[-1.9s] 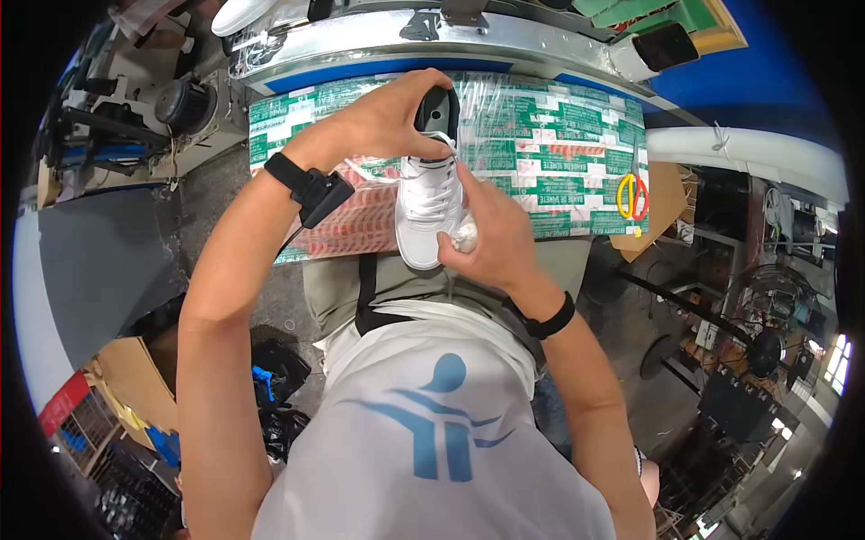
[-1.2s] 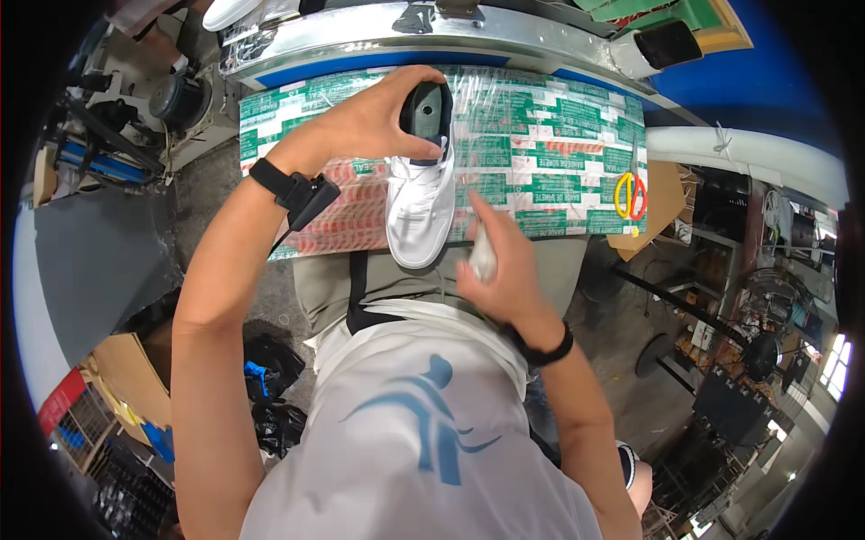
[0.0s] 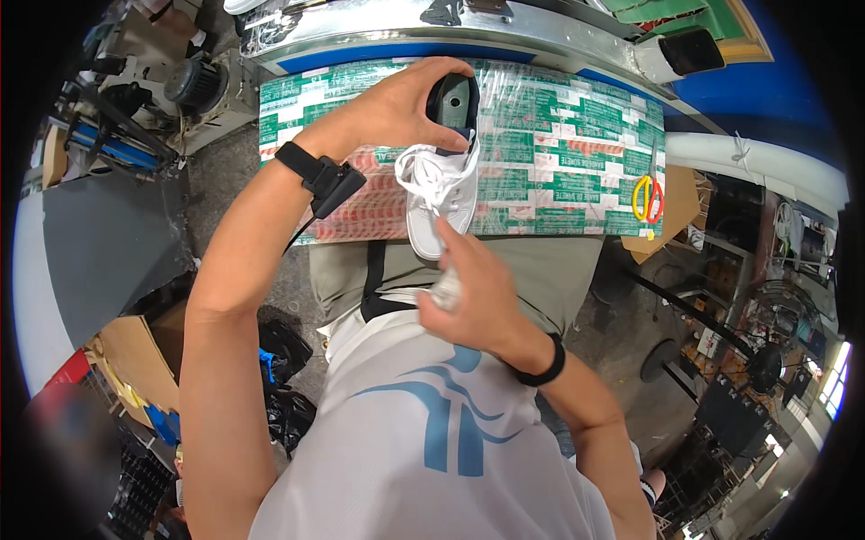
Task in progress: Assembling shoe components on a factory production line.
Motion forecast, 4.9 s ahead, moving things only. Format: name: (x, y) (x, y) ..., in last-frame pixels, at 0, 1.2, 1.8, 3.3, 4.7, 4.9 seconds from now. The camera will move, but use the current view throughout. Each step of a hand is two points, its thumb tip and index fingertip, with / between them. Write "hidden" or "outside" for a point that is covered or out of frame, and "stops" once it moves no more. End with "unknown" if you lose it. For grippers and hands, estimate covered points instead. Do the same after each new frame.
white sneaker on green last: (443, 173) (444, 171) (445, 173) outside outside outside
lace hook with white wrapped handle: (446, 285) (466, 249) (466, 264) (516, 186) (511, 205) (510, 210)
left hand: (456, 144)/(471, 74) (457, 142)/(473, 73) (458, 143)/(472, 74) outside unknown
right hand: (417, 296)/(441, 219) (449, 253)/(472, 180) (448, 266)/(472, 194) (503, 182)/(518, 164) (497, 199)/(512, 184) (496, 204)/(511, 190)

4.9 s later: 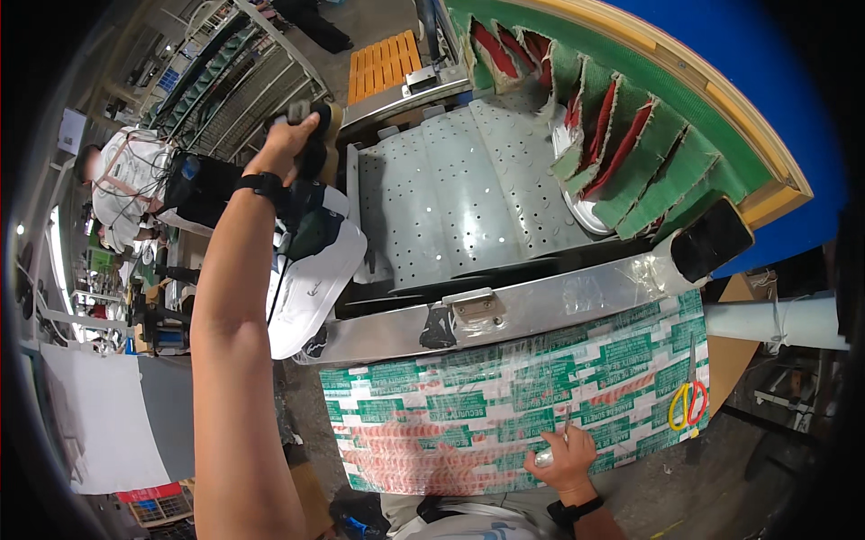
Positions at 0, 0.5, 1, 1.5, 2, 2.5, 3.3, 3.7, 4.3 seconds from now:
lace hook with white wrapped handle: (546, 455) (542, 455) (534, 451) (542, 449) (542, 442) (555, 432) (479, 493) (446, 535) (506, 495)
white sneaker on green last: (580, 196) (580, 196) (570, 188) (544, 152) (473, 319) (479, 444) (464, 459) (474, 463) (470, 454)
left hand: (323, 111)/(310, 121) (410, 140)/(398, 106) (561, 136)/(516, 113) (551, 174)/(511, 133) (479, 354)/(445, 282) (474, 447)/(446, 419) (449, 401)/(430, 354) (487, 404)/(470, 346) (497, 394)/(480, 342)
right hand: (534, 452)/(547, 437) (533, 452)/(544, 437) (520, 449)/(532, 435) (530, 448)/(543, 433) (533, 441)/(545, 428) (538, 434)/(560, 405) (465, 494)/(469, 455) (434, 536)/(440, 495) (496, 492)/(490, 454)

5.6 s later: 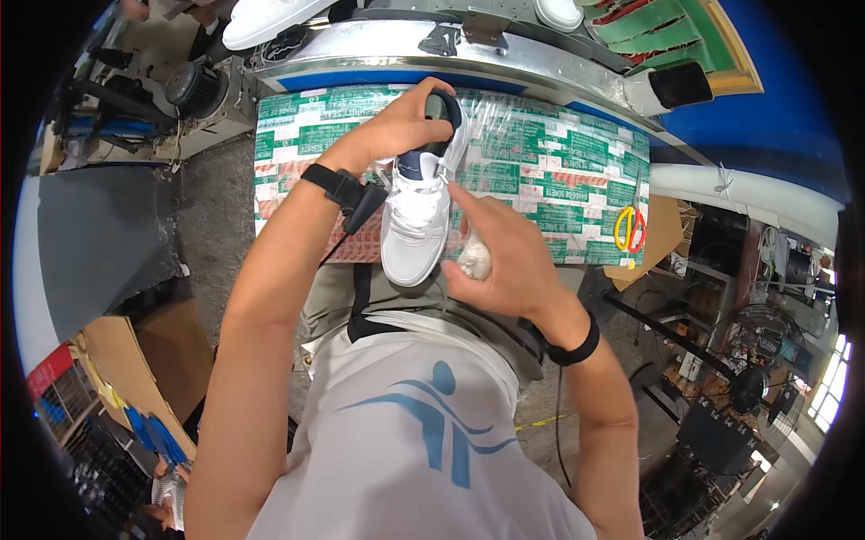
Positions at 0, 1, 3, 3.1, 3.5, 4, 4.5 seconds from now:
lace hook with white wrapped handle: (473, 255) (465, 256) (457, 331) (455, 329) (418, 265) (426, 277) (448, 315)
left hand: (447, 133)/(454, 98) (448, 131)/(447, 97) (461, 128)/(449, 93) (460, 127)/(448, 93) (471, 131)/(452, 95) (466, 128)/(448, 94) (464, 130)/(447, 96)
right hand: (446, 268)/(461, 182) (449, 262)/(455, 193) (440, 334)/(457, 261) (437, 331)/(455, 257) (400, 265)/(428, 193) (407, 283)/(433, 210) (420, 319)/(440, 247)

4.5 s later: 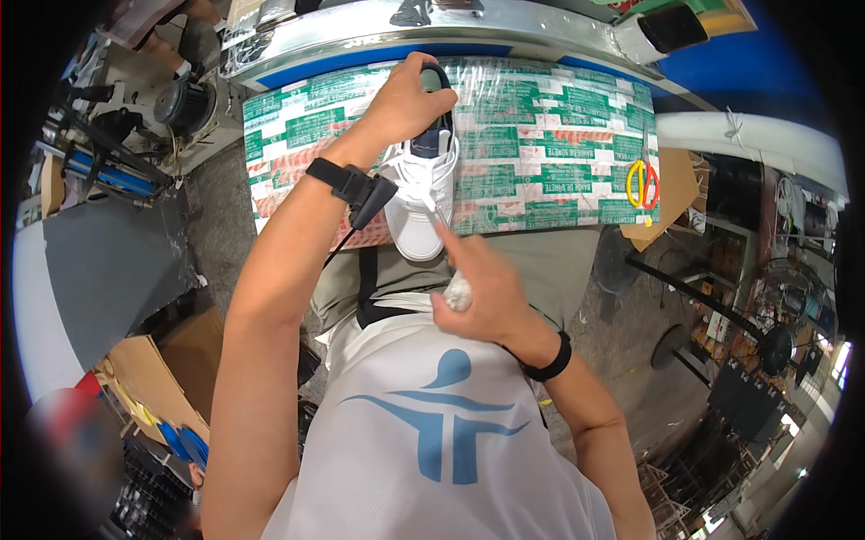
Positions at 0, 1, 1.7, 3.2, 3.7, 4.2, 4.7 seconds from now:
lace hook with white wrapped handle: (458, 288) (452, 258) (408, 240) (493, 180) (524, 180) (419, 242) (407, 302)
white sneaker on green last: (423, 169) (420, 170) (364, 163) (242, 5) stops
white sneaker on green last: outside outside outside outside (431, 171) (431, 165) (436, 175)
left hand: (454, 95)/(433, 65) (456, 94)/(434, 65) (351, 129)/(348, 127) outside (410, 177)/(397, 155) (456, 90)/(437, 60) (461, 92)/(436, 73)
right hand: (430, 295)/(442, 217) (437, 264)/(456, 189) (392, 243)/(405, 182) (483, 179)/(494, 159) (495, 188)/(521, 146) (409, 240)/(419, 168) (390, 322)/(379, 257)

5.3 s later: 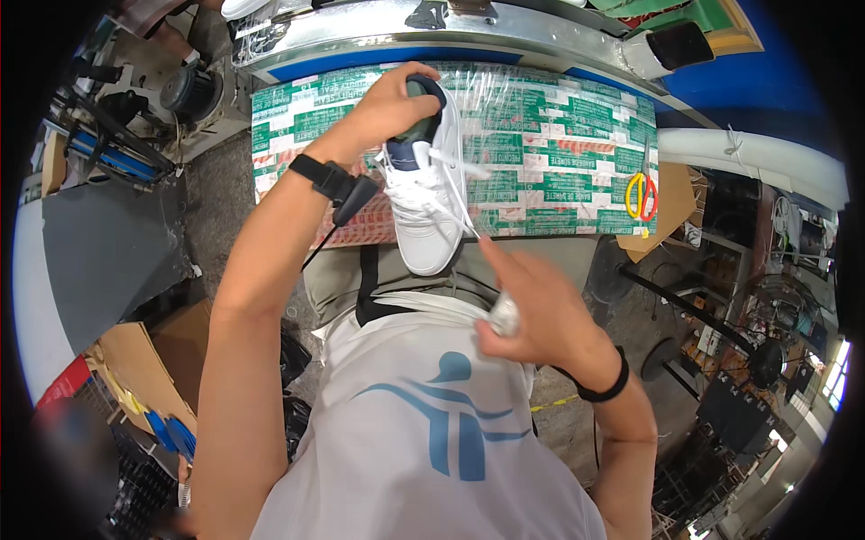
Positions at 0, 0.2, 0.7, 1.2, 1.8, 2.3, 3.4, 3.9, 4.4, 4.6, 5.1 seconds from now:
lace hook with white wrapped handle: (504, 312) (488, 317) (472, 283) (438, 264) (440, 281) (465, 295) (456, 297) (428, 287) (440, 300) (444, 289) (450, 281)
white sneaker on green last: (426, 182) (429, 183) (436, 183) (438, 179) (433, 185) (434, 186) (436, 186) (438, 185) (437, 184) (442, 186) (435, 167)
left hand: (434, 104)/(438, 83) (447, 104)/(443, 82) (457, 104)/(444, 85) (457, 104)/(441, 86) (458, 104)/(444, 86) (454, 105)/(444, 87) (451, 106)/(444, 87) (455, 106)/(445, 90) (456, 106)/(445, 91) (458, 110)/(449, 93) (432, 105)/(433, 83)
right hand: (479, 322)/(484, 234) (473, 325)/(476, 247) (445, 295)/(464, 215) (425, 265)/(440, 187) (423, 291)/(439, 211) (440, 304)/(453, 220) (437, 302)/(458, 228) (414, 291)/(425, 213) (417, 306)/(426, 236) (425, 284)/(435, 229) (428, 282)/(441, 235)

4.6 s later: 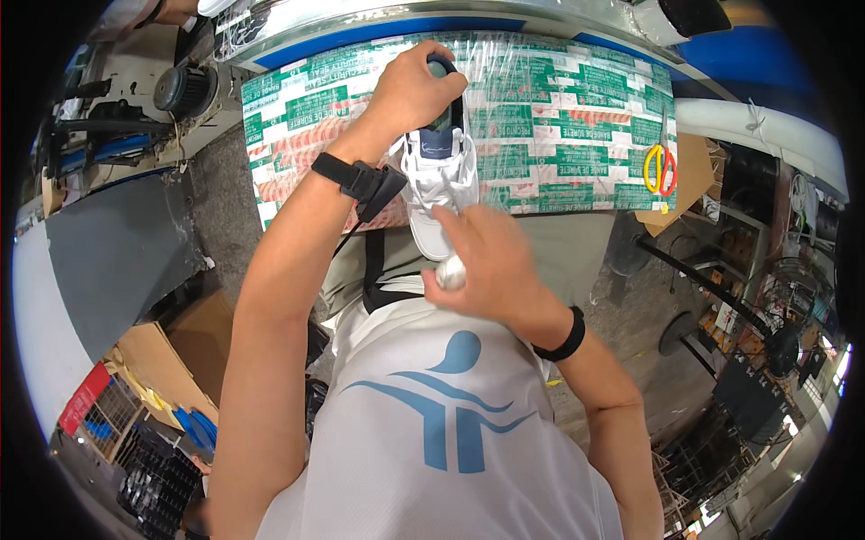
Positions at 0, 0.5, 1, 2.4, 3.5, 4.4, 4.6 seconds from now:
lace hook with white wrapped handle: (450, 271) (457, 263) (416, 213) (469, 138) (515, 201) (469, 222) (434, 208)
white sneaker on green last: (441, 162) (427, 144) (362, 154) hidden (198, 35) stops
white sneaker on green last: hidden hidden outside outside (437, 135) (422, 139) (422, 139)
left hand: (456, 79)/(446, 62) (426, 75)/(427, 52) (335, 145)/(319, 132) outside (432, 121)/(416, 139) (309, 92)/(307, 93) (361, 78)/(336, 49)
right hand: (431, 266)/(438, 209) (433, 265)/(444, 215) (393, 222)/(400, 173) (460, 143)/(481, 124) (489, 206)/(517, 153) (448, 225)/(462, 138) (429, 210)/(422, 131)

